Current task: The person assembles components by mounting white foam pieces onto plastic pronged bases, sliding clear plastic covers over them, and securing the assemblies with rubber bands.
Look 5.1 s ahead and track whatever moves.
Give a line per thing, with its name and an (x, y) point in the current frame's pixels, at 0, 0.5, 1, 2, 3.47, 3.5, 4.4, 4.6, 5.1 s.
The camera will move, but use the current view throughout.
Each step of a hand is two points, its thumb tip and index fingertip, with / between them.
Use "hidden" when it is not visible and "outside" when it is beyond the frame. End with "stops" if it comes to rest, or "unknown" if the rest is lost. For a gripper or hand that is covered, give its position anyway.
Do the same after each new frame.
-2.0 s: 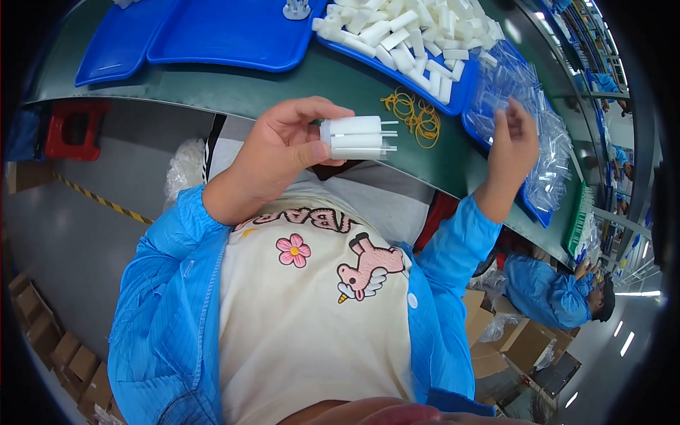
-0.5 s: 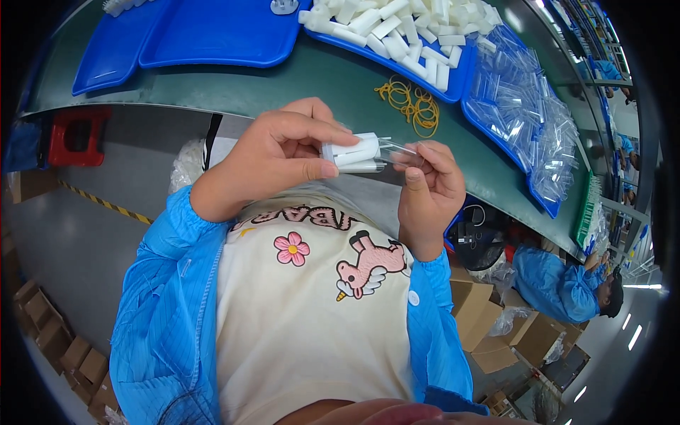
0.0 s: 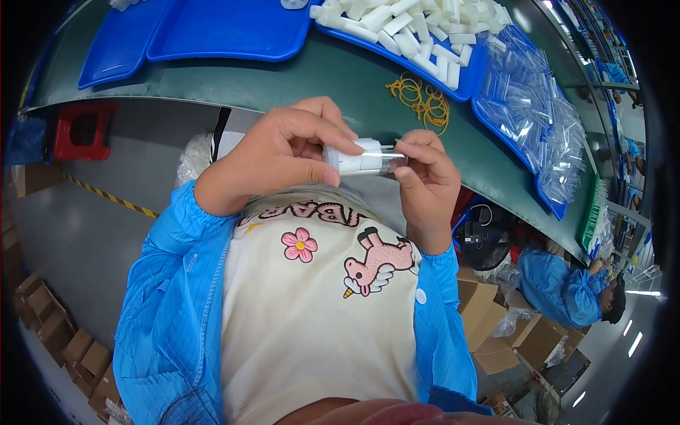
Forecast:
pronged base with white foam pieces: (356, 157) (365, 151) (339, 109) (367, 129) (349, 151) (349, 151) (345, 145) (331, 113) (331, 96)
clear plastic cover: (385, 163) (376, 157) (345, 117) hidden hidden hidden hidden hidden hidden
clear plastic cover: hidden hidden hidden (438, 117) (396, 151) (395, 152) (355, 147) (338, 117) (334, 97)
left hand: (339, 189)/(357, 155) (351, 189)/(357, 153) (321, 133)/(328, 86) (342, 154)/(358, 111) (324, 176)/(352, 145) (325, 177)/(352, 145) (332, 184)/(344, 142) (315, 144)/(326, 90) (304, 100)/(326, 65)
right hand: (392, 175)/(399, 148) (358, 170)/(393, 141) (512, 96)/(525, 85) (460, 121)/(452, 106) (403, 162)/(410, 146) (403, 161)/(409, 143) (359, 161)/(380, 126) (472, 104)/(484, 81) (517, 111)/(525, 94)

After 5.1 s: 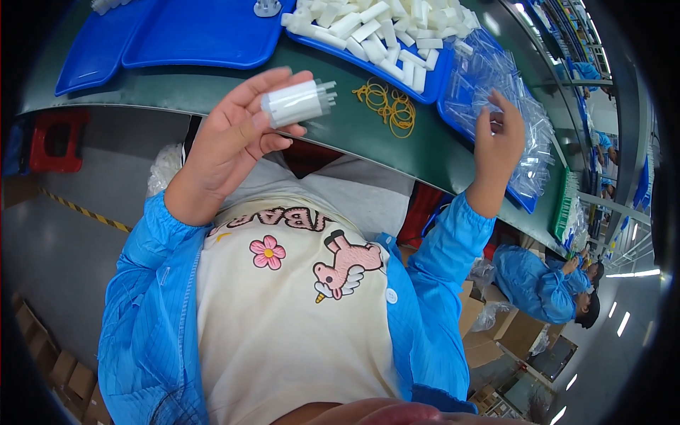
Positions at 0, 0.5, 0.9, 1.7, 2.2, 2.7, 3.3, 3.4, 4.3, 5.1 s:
pronged base with white foam pieces: (295, 103) (306, 119) (308, 131) (315, 141) (302, 155) (301, 147) (293, 160) (293, 162) (317, 161) (291, 129)
clear plastic cover: (491, 106) (387, 126) (383, 131) (365, 150) (350, 153) (355, 152) (342, 157) (341, 159) (329, 161) hidden
left hand: (268, 108)/(291, 72) (283, 131)/(299, 95) (284, 151)/(298, 108) (294, 168)/(312, 125) (277, 176)/(306, 150) (278, 172)/(303, 135) (273, 179)/(299, 155) (271, 181)/(297, 159) (298, 210)/(320, 154) (297, 156)/(311, 84)
right hand: (484, 110)/(492, 94) (394, 145)/(402, 124) (393, 147)/(401, 124) (372, 160)/(378, 135) (358, 167)/(364, 145) (366, 166)/(373, 147) (348, 172)/(356, 155) (347, 175)/(355, 157) (333, 165)/(354, 135) (413, 125)/(422, 125)

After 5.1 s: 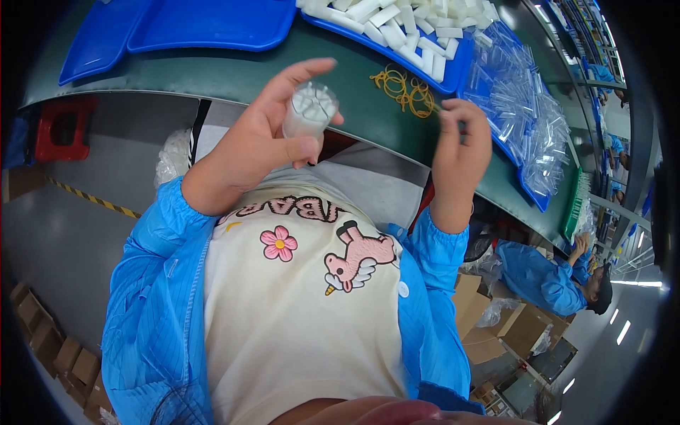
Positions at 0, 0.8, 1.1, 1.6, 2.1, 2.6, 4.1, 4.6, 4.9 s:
pronged base with white foam pieces: (309, 113) (322, 197) (340, 185) (304, 153) (329, 146) hidden hidden hidden hidden
yellow rubber band: (435, 106) (393, 177) (363, 184) (321, 193) hidden hidden hidden hidden hidden
plastic pronged base: hidden hidden hidden hidden hidden hidden (309, 4) outside (311, 37)
left hand: (316, 140)/(331, 67) (309, 237)/(351, 211) (333, 208)/(344, 177) (310, 195)/(326, 152) (301, 159)/(352, 102) outside (288, 11)/outside (278, 19)/outside (286, 59)/(291, 16)
right hand: (432, 114)/(441, 114) (439, 154)/(431, 168) (372, 155)/(351, 157) (364, 203)/(344, 211) (315, 165)/(326, 125) (407, 134)/(412, 126) (415, 70)/(421, 62) (419, 72)/(423, 61) (423, 71)/(426, 62)

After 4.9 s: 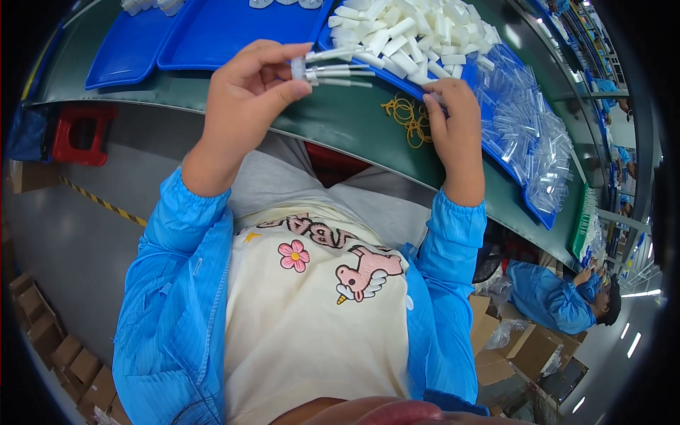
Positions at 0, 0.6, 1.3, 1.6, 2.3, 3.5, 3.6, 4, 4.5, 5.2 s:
plastic pronged base: (327, 69) (339, 110) (347, 117) (356, 118) (364, 121) (360, 123) (360, 123) (363, 132) (366, 149) (354, 124)
white foam piece: hidden hidden (424, 24) (431, 48) (481, 93) (361, 128) (361, 127) (365, 145) hidden hidden
white foam piece: hidden hidden hidden hidden (441, 101) (438, 102) (439, 98) (427, 130) (370, 150) (355, 126)
left hand: (305, 88)/(310, 49) (321, 128)/(324, 96) (324, 135)/(332, 105) (335, 133)/(343, 106) (345, 136)/(353, 109) (343, 140)/(345, 110) (343, 141)/(348, 110) (338, 153)/(348, 123) (342, 169)/(360, 140) (333, 142)/(339, 117)
right hand: (428, 98)/(431, 89) (423, 98)/(427, 83) (419, 41)/(433, 22) (434, 66)/(441, 46) (489, 89)/(495, 78) (437, 114)/(442, 96) (443, 111)/(446, 99) (439, 136)/(442, 120) (390, 152)/(387, 141) (428, 70)/(437, 54)

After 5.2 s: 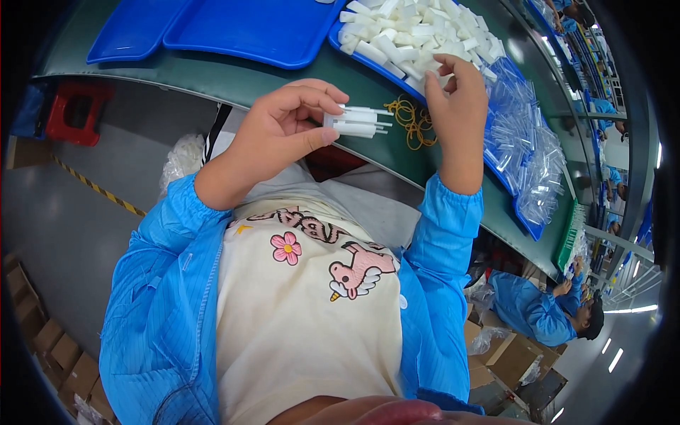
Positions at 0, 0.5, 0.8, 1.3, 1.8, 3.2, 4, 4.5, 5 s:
plastic pronged base: (354, 121) (359, 125) (358, 135) (351, 134) (351, 140) (347, 127) (342, 120) (337, 119) (344, 120)
white foam piece: (355, 123) (362, 136) (361, 148) (354, 148) (355, 156) hidden hidden hidden hidden
white foam piece: (436, 72) (424, 121) (401, 135) (397, 135) (382, 144) (348, 139) hidden hidden hidden
white foam piece: hidden hidden hidden hidden hidden (424, 121) (343, 116) (340, 125) (345, 130)
white foam piece: hidden hidden hidden hidden hidden hidden hidden (450, 58) (420, 110)
left hand: (330, 138)/(339, 113) (330, 142)/(343, 113) (331, 151)/(345, 129) (323, 153)/(339, 132) (326, 160)/(343, 141) (320, 142)/(332, 105) (318, 137)/(331, 105) (315, 133)/(323, 112) (317, 139)/(330, 105)
right hand: (431, 74)/(441, 60) (442, 126)/(455, 108) (417, 136)/(427, 112) (410, 138)/(426, 113) (397, 146)/(411, 117) (438, 132)/(447, 116) (438, 97)/(442, 81) (445, 66)/(445, 51) (429, 124)/(435, 110)

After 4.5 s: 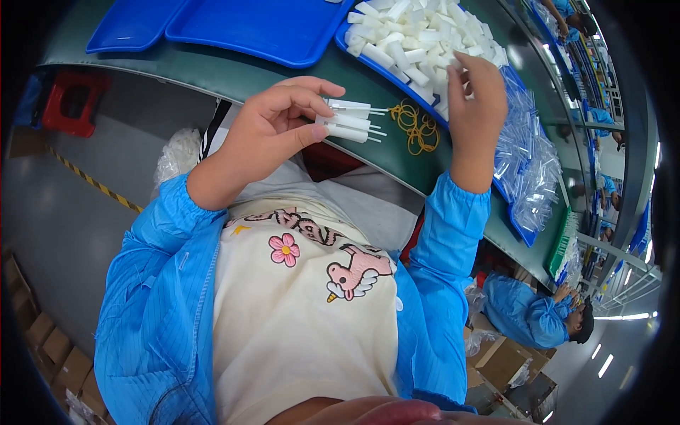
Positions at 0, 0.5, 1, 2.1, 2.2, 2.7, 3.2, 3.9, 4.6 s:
plastic pronged base: (346, 120) (352, 121) (355, 136) (361, 138) (354, 127) (342, 112) (345, 118) (350, 141) (342, 151)
white foam piece: (348, 126) (353, 132) (356, 149) hidden hidden hidden hidden hidden hidden
white foam piece: (458, 66) (426, 116) (393, 142) (366, 139) (358, 131) (343, 117) (347, 125) hidden hidden
clear plastic cover: hidden hidden hidden hidden hidden hidden (478, 120) (396, 150) (381, 157)
left hand: (323, 133)/(333, 112) (324, 139)/(340, 106) (327, 147)/(350, 101) (331, 153)/(357, 118) (328, 145)/(349, 110) (318, 129)/(329, 94) (321, 129)/(334, 99) (329, 158)/(338, 130) (318, 167)/(342, 142)
right hand: (453, 73)/(453, 59) (435, 130)/(441, 117) (402, 157)/(408, 136) (380, 160)/(386, 142) (429, 140)/(436, 127) (465, 122)/(478, 109) (479, 134)/(489, 123) (396, 167)/(413, 143) (383, 170)/(396, 150)

